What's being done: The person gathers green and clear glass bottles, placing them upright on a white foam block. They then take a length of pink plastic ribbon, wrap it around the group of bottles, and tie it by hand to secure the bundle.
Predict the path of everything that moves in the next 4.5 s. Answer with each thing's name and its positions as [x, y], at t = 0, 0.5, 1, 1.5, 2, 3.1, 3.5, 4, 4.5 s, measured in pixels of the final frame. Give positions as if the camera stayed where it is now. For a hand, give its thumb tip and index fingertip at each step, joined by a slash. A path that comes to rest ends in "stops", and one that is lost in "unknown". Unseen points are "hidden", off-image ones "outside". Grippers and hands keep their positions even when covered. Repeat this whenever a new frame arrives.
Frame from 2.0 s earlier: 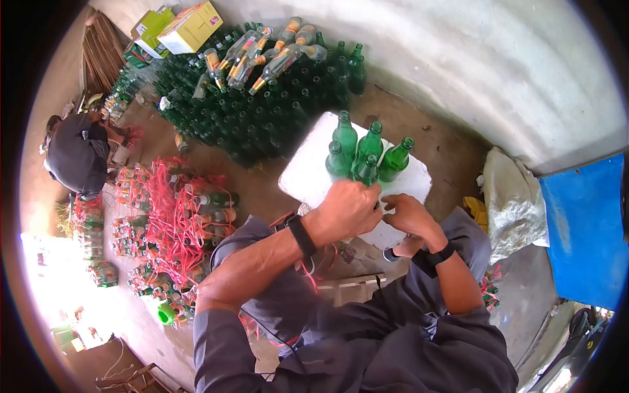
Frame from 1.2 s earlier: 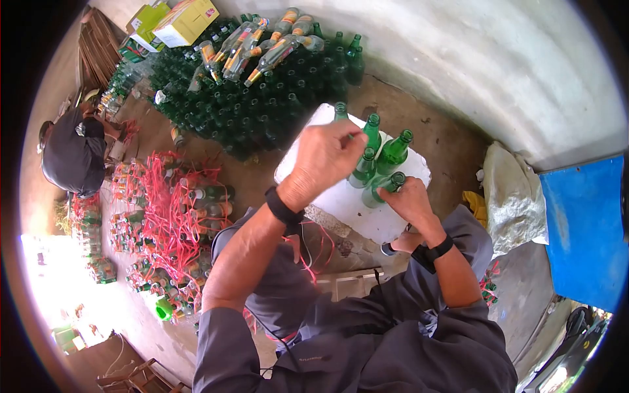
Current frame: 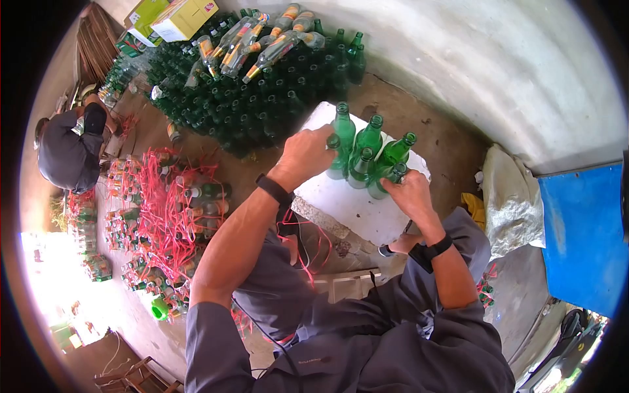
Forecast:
clear bottle with orange label: [312, 39] [312, 39] [312, 39] [312, 39] [312, 39] [312, 39] [312, 39] [318, 54] [322, 59]
left hand: [333, 153]/[328, 138] [334, 152]/[331, 141] [331, 150]/[331, 135] [301, 159]/[301, 139] [270, 132]/[266, 125] [254, 82]/[247, 78] [253, 81]/[244, 76] [312, 63]/[305, 60] [315, 74]/[323, 68]
right hand: [386, 182]/[392, 180] [385, 180]/[394, 178] [384, 181]/[391, 176] [388, 192]/[397, 176] [400, 195]/[411, 178] [393, 195]/[404, 176] [391, 198]/[402, 182] [388, 203]/[398, 176] [389, 198]/[396, 169]

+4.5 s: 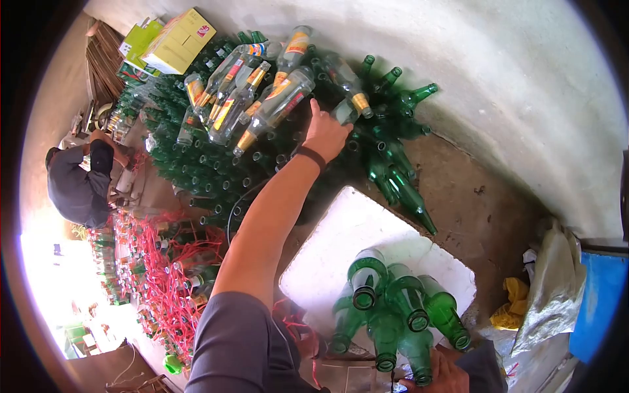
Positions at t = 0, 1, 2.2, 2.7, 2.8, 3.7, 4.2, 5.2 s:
clear bottle with orange label: [345, 112] [347, 114] [345, 123] [253, 279] [252, 317] [314, 352] [313, 354] [322, 350]
left hand: [335, 139]/[347, 128] [333, 132]/[344, 126] [314, 145]/[336, 136] [190, 315]/[213, 299] [195, 344]/[214, 333] [295, 367]/[299, 359] [303, 373]/[298, 359] [315, 374]/[309, 359]
right hand: [408, 386]/[428, 354] [403, 389]/[429, 359] [408, 383]/[430, 359] [407, 387]/[434, 370] [408, 386]/[431, 377] [408, 386]/[431, 379] [406, 388]/[431, 379] [430, 384]/[455, 369]

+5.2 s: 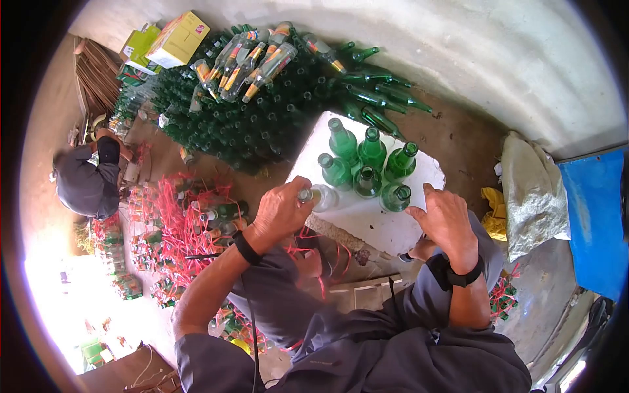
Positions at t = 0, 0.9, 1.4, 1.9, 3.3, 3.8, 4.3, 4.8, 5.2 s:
clear bottle with gold neck foil: [270, 69] [270, 69] [273, 64] [274, 65] [256, 157] [268, 248] [355, 277] [392, 259] [400, 236]
left hand: [313, 200]/[307, 187] [255, 109]/[249, 103] [258, 90]/[249, 84] [256, 92]/[250, 90] [222, 169]/[217, 160] [231, 258]/[228, 251] [341, 294]/[336, 279] [376, 266]/[381, 257] [372, 252]/[379, 228]
right hand: [411, 211]/[428, 196] [407, 218]/[421, 191] [413, 207]/[415, 185] [413, 207]/[409, 180] [404, 227]/[418, 209] [407, 231]/[423, 217] [354, 289]/[358, 252] [376, 269]/[392, 244] [395, 248]/[411, 226]

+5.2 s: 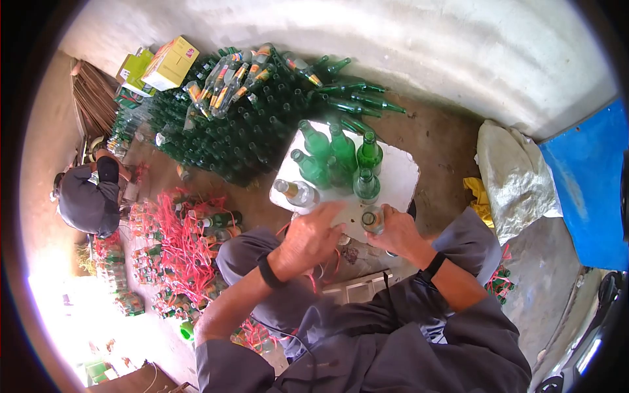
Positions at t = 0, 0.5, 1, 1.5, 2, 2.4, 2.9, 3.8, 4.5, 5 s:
dark green glass bottle: [355, 125] [355, 125] [355, 125] [355, 125] [355, 125] [355, 125] [357, 126] [357, 125] [357, 117] [379, 114]
left hand: [340, 228]/[342, 205] [304, 212]/[303, 203] [280, 211]/[282, 205] [262, 193]/[261, 182] [262, 190]/[268, 185] [257, 177]/[259, 177] [271, 169]/[272, 171] [274, 177]/[277, 175] [278, 182]/[279, 172] [283, 187]/[280, 177]
right hand: [370, 233]/[383, 211] [368, 224]/[383, 205] [373, 231]/[390, 202] [415, 207]/[422, 182] [403, 136]/[412, 140] [380, 140]/[384, 141] [382, 147]/[385, 147] [378, 142]/[384, 149] [375, 121]/[383, 129] [409, 113]/[419, 122]

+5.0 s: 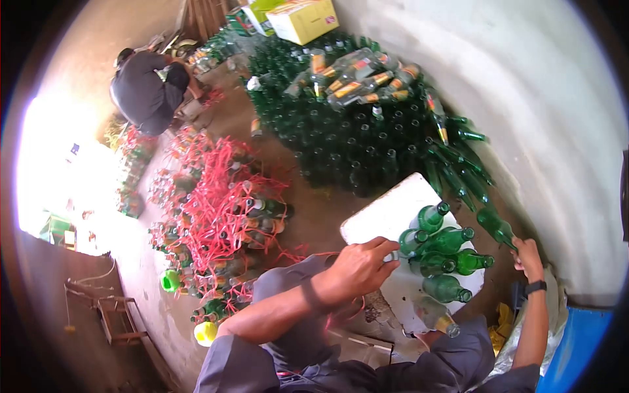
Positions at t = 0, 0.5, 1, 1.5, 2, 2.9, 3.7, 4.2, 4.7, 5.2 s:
clear bottle with gold neck foil: [436, 316] [436, 316] [436, 316] [436, 316] [436, 316] [436, 316] [436, 316] [436, 316] [437, 313] [425, 304]
dark green glass bottle: [496, 228] [519, 265] [513, 327] [475, 363] [437, 380] [401, 314] [403, 282] [410, 281] stops
left hand: [394, 264]/[395, 249] [393, 265]/[394, 237] [392, 264]/[394, 237] [393, 263]/[394, 235] [389, 264]/[388, 238] [386, 262]/[381, 251] [385, 264]/[379, 252] [371, 261]/[373, 242] [377, 272]/[381, 246] [382, 273]/[384, 249]
right hand: [515, 239]/[516, 253] [546, 281]/[549, 289] [544, 333]/[552, 339] [501, 376]/[512, 382] [457, 392]/outside [405, 327]/[424, 330] [407, 292]/[429, 284] [398, 337]/[417, 323] [413, 323]/[427, 309] [405, 309]/[417, 298]

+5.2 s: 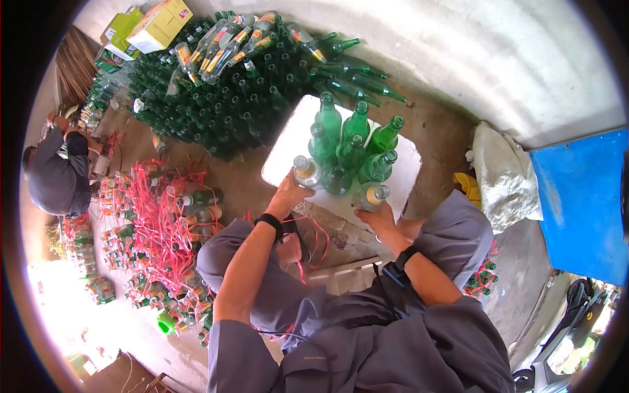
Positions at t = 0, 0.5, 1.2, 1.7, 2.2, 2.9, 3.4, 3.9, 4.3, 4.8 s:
left hand: [314, 191]/[305, 170] [304, 188]/[304, 174] [302, 141]/[315, 143] [306, 142]/[319, 141] [304, 116]/[320, 117] [317, 127]/[320, 120] [311, 125]/[309, 122] [217, 142]/[222, 143] [206, 208]/[212, 209] [194, 214]/[203, 213]
right hand: [356, 212]/[362, 197] [354, 212]/[361, 195] [398, 169]/[386, 168] [395, 167]/[381, 163] [409, 154]/[396, 151] [401, 145]/[385, 137] [403, 151]/[388, 147] [413, 166]/[404, 167] [339, 247]/[338, 255] [291, 267]/[292, 271]

